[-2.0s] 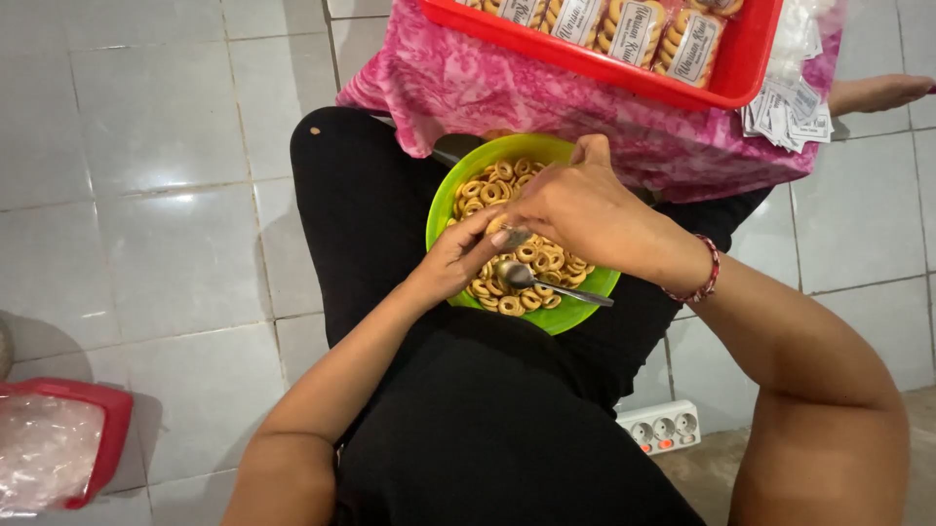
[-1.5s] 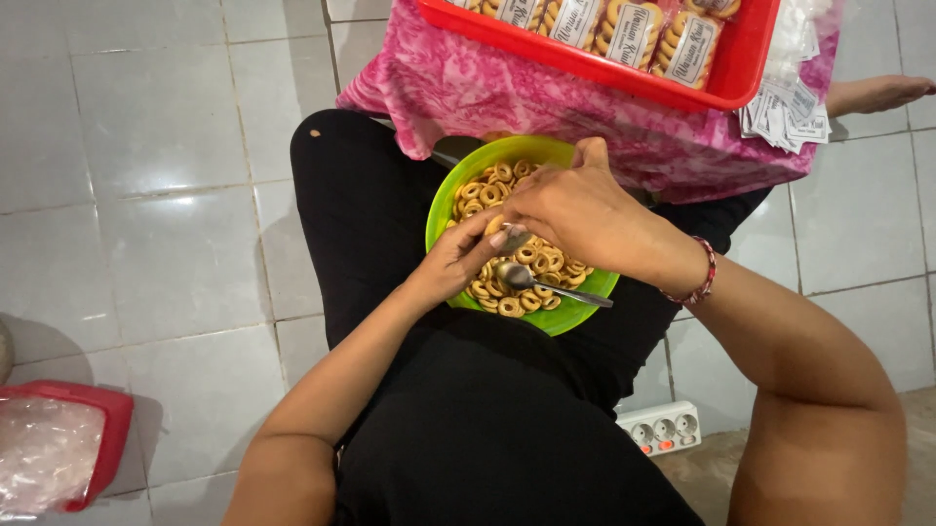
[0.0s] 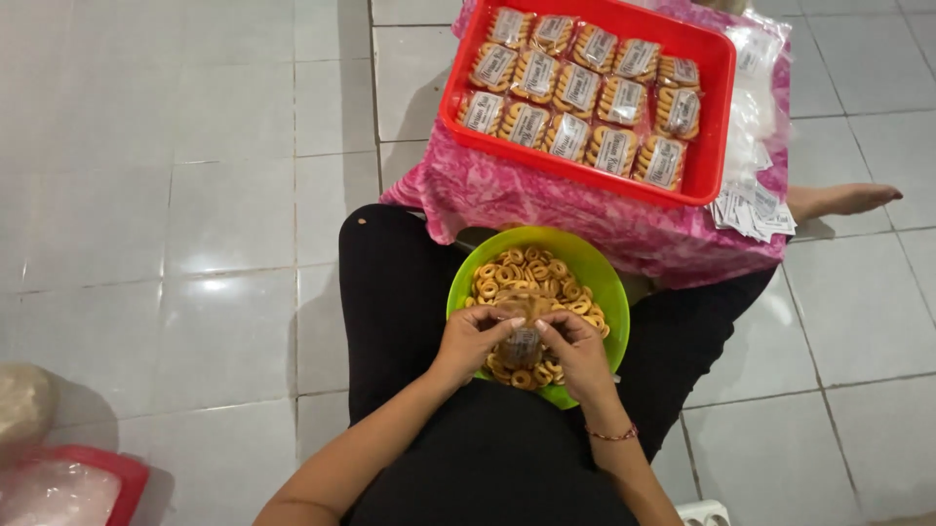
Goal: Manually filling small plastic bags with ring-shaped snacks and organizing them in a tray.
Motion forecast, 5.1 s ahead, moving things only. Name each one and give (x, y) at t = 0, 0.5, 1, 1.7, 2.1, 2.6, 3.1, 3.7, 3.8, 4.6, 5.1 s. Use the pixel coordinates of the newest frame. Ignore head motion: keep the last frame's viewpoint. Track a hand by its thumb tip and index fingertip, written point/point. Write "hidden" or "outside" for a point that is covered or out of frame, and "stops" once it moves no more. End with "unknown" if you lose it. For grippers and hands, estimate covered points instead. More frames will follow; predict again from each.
left hand: (519, 323)/(513, 320) (522, 328)/(519, 325) (525, 329)/(520, 321) (520, 323)/(508, 323) (506, 325)/(498, 332) (495, 323)/(487, 303) (495, 321)/(489, 304) (532, 340)/(526, 303) (532, 336)/(522, 300) (511, 329)/(530, 294) (524, 333)/(525, 295)
right hand: (536, 328)/(539, 324) (528, 333)/(532, 324) (544, 322)/(539, 331) (544, 316)/(539, 331) (534, 321)/(539, 329) (536, 326)/(535, 324) (527, 344)/(524, 322) (558, 319)/(552, 304) (557, 323)/(551, 301) (538, 331)/(540, 308) (538, 331)/(554, 302)

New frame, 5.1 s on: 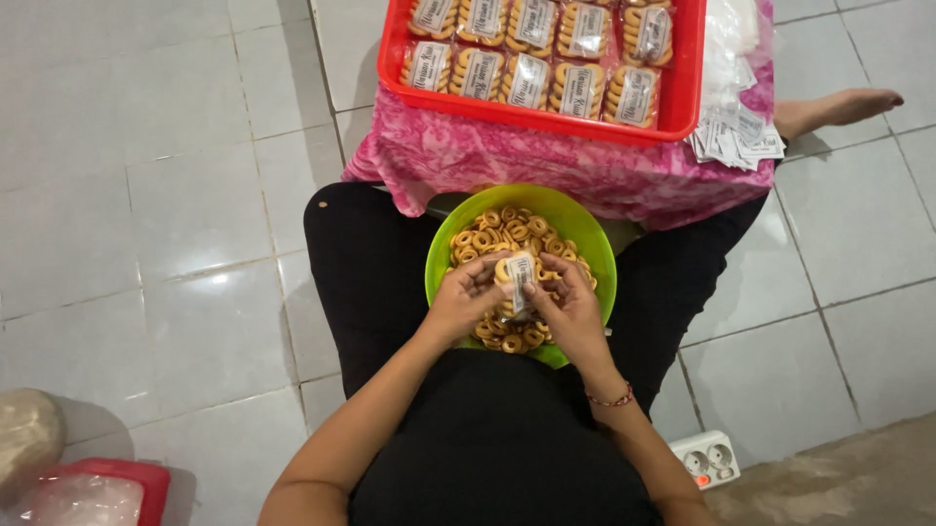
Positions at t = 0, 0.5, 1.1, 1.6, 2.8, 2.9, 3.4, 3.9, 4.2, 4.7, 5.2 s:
labeled packet of ring snacks: (516, 282) (525, 285) (538, 275) (512, 220) outside outside outside stops
small clear plastic bag: hidden hidden hidden hidden hidden hidden hidden hidden hidden (752, 80) (767, 55)
left hand: (510, 293)/(509, 253) (485, 264)/(474, 225) (406, 220)/(382, 193) (404, 208)/(390, 185) (417, 192)/(407, 197) (418, 194)/(409, 197) (418, 190)/(406, 196) (417, 194)/(406, 190) (418, 194)/(405, 190) (415, 199)/(404, 202) (429, 207)/(418, 189)
right hand: (525, 289)/(540, 256) (540, 289)/(555, 223) (561, 276)/(573, 207) (540, 224)/(545, 144) outside outside outside outside (791, 19)/(825, 25) (757, 62)/(770, 69) (791, 38)/(811, 24)

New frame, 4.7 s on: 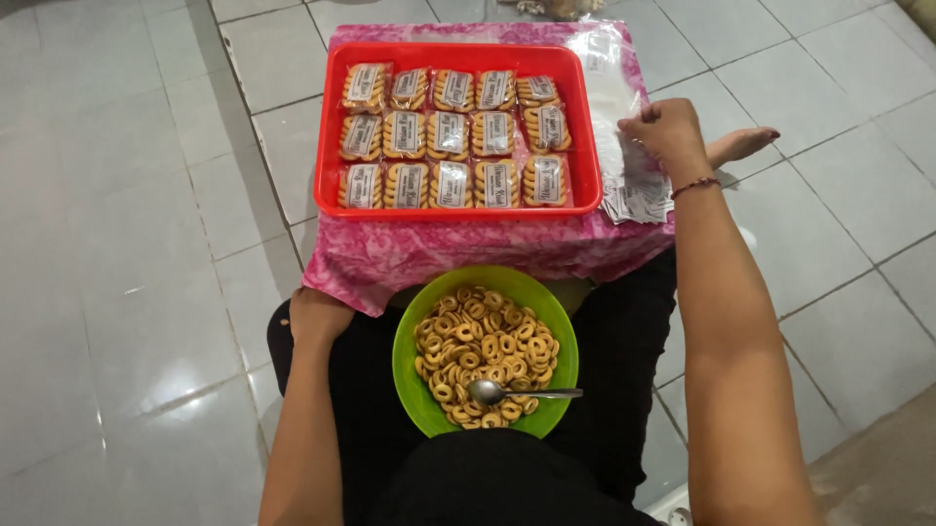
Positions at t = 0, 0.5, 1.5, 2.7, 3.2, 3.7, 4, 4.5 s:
small clear plastic bag: (626, 137) (628, 121) (499, 292) (457, 383) (461, 379) stops
left hand: (351, 293)/(343, 295) (364, 300)/(351, 285) (379, 329)/(380, 309) (457, 366)/(466, 371) (474, 371)/(468, 374) (470, 368)/(480, 363) (480, 366)/(469, 367) (474, 362)/(484, 356)
right hand: (625, 123)/(638, 127) (642, 107)/(654, 94) (532, 274)/(516, 269) (491, 352)/(475, 342) (495, 350)/(491, 329) (502, 343)/(493, 321) (497, 341)/(495, 321) (500, 333)/(496, 317)

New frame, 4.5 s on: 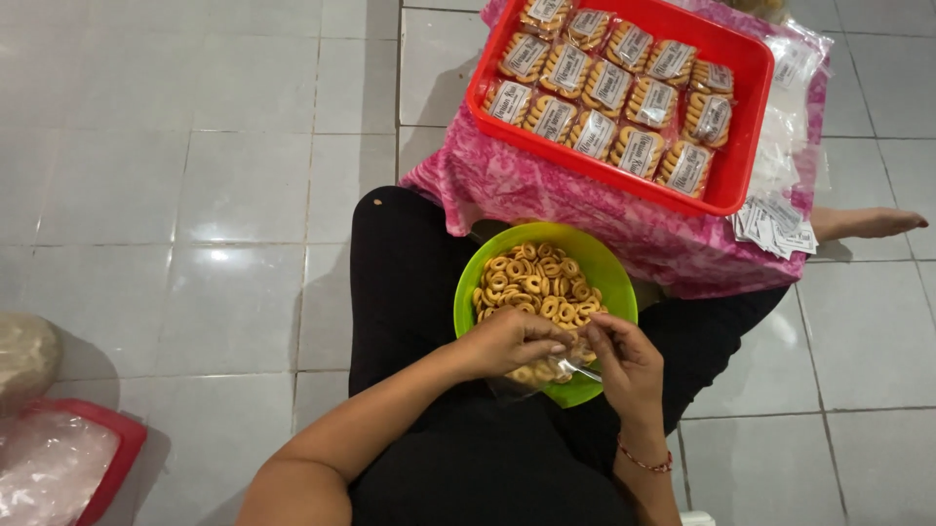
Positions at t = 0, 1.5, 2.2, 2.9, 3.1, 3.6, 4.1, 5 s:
small clear plastic bag: (538, 367) (537, 365) (527, 353) (531, 336) (535, 338) (532, 332) (536, 341) (538, 346)
left hand: (559, 349)/(568, 347) (549, 333)/(567, 315) (541, 339)/(563, 307) (534, 304)/(545, 306) (539, 322)/(548, 307) (532, 306)/(550, 314) (540, 318)/(554, 313) (554, 359)/(560, 348)
right hand: (588, 333)/(591, 316) (590, 315)/(609, 303) (556, 330)/(557, 324) (568, 312)/(562, 308) (567, 310)/(568, 301) (527, 332)/(540, 306) (525, 338)/(530, 331) (503, 398)/(503, 373)

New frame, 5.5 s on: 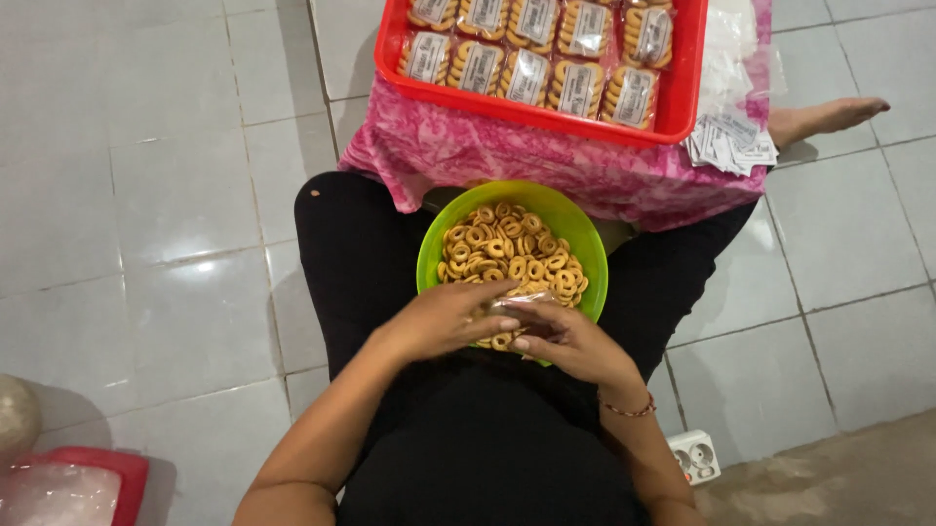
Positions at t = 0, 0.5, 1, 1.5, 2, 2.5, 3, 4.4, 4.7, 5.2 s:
small clear plastic bag: (518, 308) (495, 314) (470, 292) (426, 264) (429, 266) (430, 264) (431, 264) (472, 289) (483, 293) (495, 264)
metal spoon: (537, 318) (540, 317) (542, 316) (538, 308) (554, 294) (576, 261) (557, 274) (534, 263) (495, 270) (514, 259)
ring-shaped snack: hidden hidden hidden hidden hidden hidden hidden (489, 268) (458, 310) (458, 280)
left hand: (508, 324)/(516, 286) (483, 299)/(505, 296) (450, 277)/(481, 273) (395, 267)/(429, 260) (400, 263)/(436, 259) (400, 262)/(436, 259) (402, 262)/(437, 258) (446, 272)/(473, 270) (444, 245)/(482, 271) (461, 263)/(470, 254)
right hand: (519, 343)/(507, 304) (537, 317)/(511, 285) (588, 325)/(603, 303) (583, 336)/(582, 326) (601, 280)/(595, 281) (654, 266)/(634, 254) (606, 277)/(597, 268) (610, 277)/(602, 267) (559, 286)/(552, 282) (601, 275)/(584, 264)

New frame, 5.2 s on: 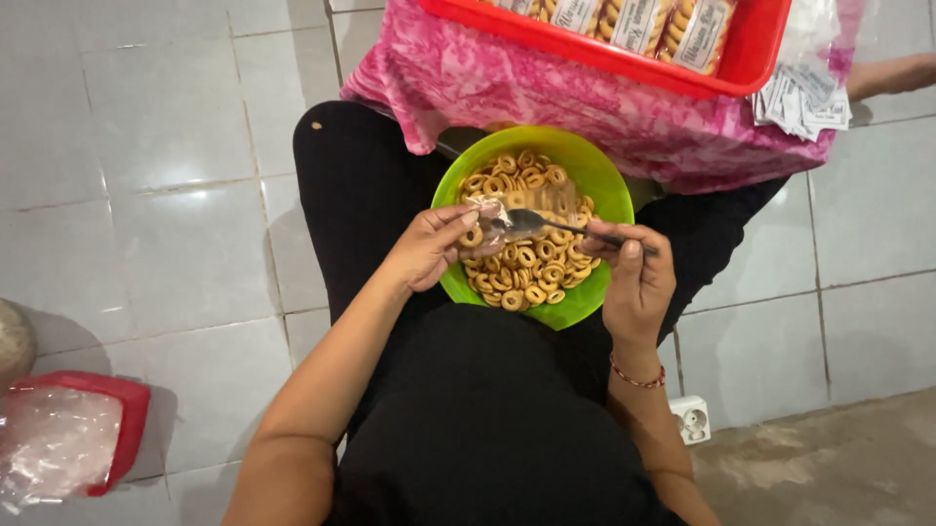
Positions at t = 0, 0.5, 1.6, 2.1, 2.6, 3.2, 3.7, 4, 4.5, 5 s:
small clear plastic bag: (512, 219) (479, 206) (467, 198) (468, 199) (468, 198) (476, 207) (514, 227) (519, 229) (528, 241) (530, 234)
metal spoon: (570, 228) (663, 226) (610, 243) (587, 248) (588, 244) (611, 223) (547, 222) (594, 236) (603, 247) (605, 250)
ring-shaped snack: (469, 234) (437, 227) (426, 223) (428, 222) (427, 223) (432, 227) (469, 244) (470, 249) (482, 259) (489, 256)
ring-shaped snack: hidden hidden hidden (528, 241) (523, 235) (538, 207) (480, 225) (490, 234) (487, 229) (477, 234)
left hand: (475, 216)/(485, 206) (428, 208)/(447, 202) (411, 203)/(436, 190) (413, 201)/(439, 191) (413, 201)/(439, 189) (420, 207)/(444, 197) (461, 227)/(476, 217) (464, 231)/(486, 219) (475, 245)/(496, 228) (486, 245)/(505, 221)
right hand: (637, 243)/(617, 229) (749, 252)/(741, 231) (672, 242)/(662, 226) (634, 241)/(626, 228) (646, 241)/(628, 237) (687, 235)/(669, 222) (594, 237)/(586, 226) (657, 272)/(649, 257) (657, 274)/(642, 259) (654, 272)/(636, 257)

